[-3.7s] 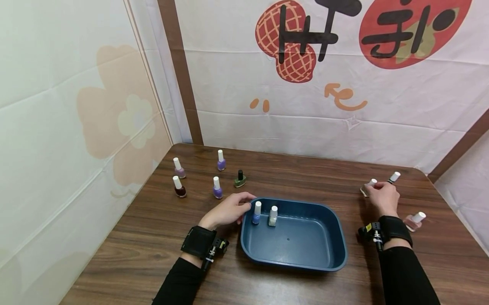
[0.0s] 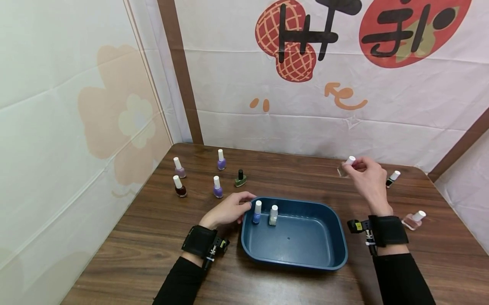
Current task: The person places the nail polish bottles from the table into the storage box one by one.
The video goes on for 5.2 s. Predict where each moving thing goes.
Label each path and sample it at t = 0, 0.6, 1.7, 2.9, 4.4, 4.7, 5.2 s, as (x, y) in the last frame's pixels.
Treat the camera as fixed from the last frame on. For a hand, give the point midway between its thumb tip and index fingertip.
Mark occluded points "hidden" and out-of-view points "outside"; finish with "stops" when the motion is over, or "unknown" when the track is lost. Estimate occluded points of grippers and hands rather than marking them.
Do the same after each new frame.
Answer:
gray nail polish bottle with white cap: (346, 166) (333, 169) (314, 178) (298, 198) (295, 214) stops
right hand: (338, 164) (325, 167) (305, 178) (289, 197) (284, 213) stops

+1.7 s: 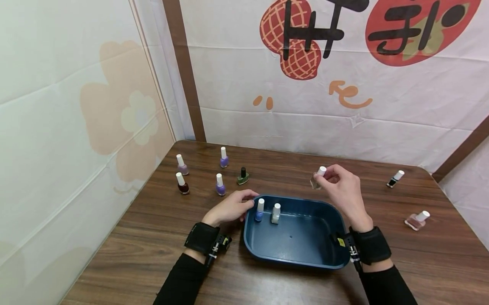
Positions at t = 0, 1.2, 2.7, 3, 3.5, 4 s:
gray nail polish bottle with white cap: (318, 177) (301, 197) (297, 213) stops
right hand: (309, 177) (292, 196) (287, 212) stops

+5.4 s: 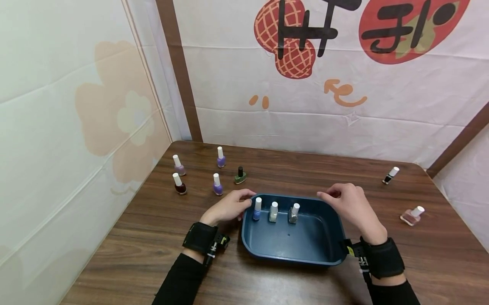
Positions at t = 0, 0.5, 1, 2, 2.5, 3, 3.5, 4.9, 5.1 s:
pink nail polish bottle with white cap: (412, 216) (412, 216) (412, 216) (412, 216) (414, 216) (414, 215) (414, 215) (405, 211) (403, 209)
right hand: (311, 196) (344, 192) (388, 193) (412, 209) (406, 210) (403, 213) (402, 216) (390, 212) (388, 211)

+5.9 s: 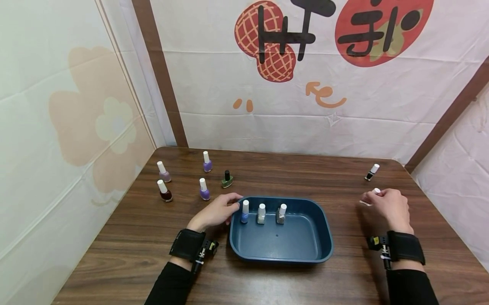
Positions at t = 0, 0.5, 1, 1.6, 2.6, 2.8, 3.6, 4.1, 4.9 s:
pink nail polish bottle with white cap: (371, 197) (359, 195) (347, 190) (333, 187) (315, 193) (312, 195) (304, 202) (300, 208) (297, 214)
right hand: (358, 198) (348, 194) (338, 189) (326, 187) (307, 191) (303, 193) (294, 202) (291, 206) (288, 213)

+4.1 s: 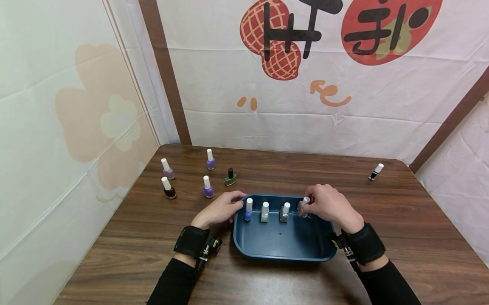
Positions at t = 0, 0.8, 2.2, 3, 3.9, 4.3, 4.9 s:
right hand: (295, 205) (291, 212) (291, 214) (293, 208) (302, 196) (310, 191) (328, 183)

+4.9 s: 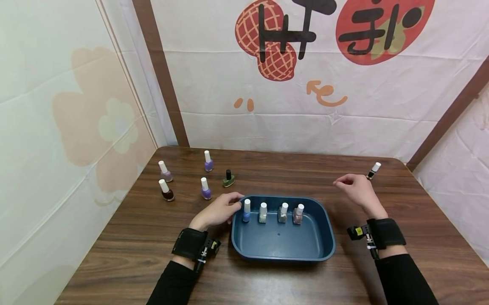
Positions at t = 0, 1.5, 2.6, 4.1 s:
right hand: (325, 183) (366, 176) (367, 168) (364, 170)

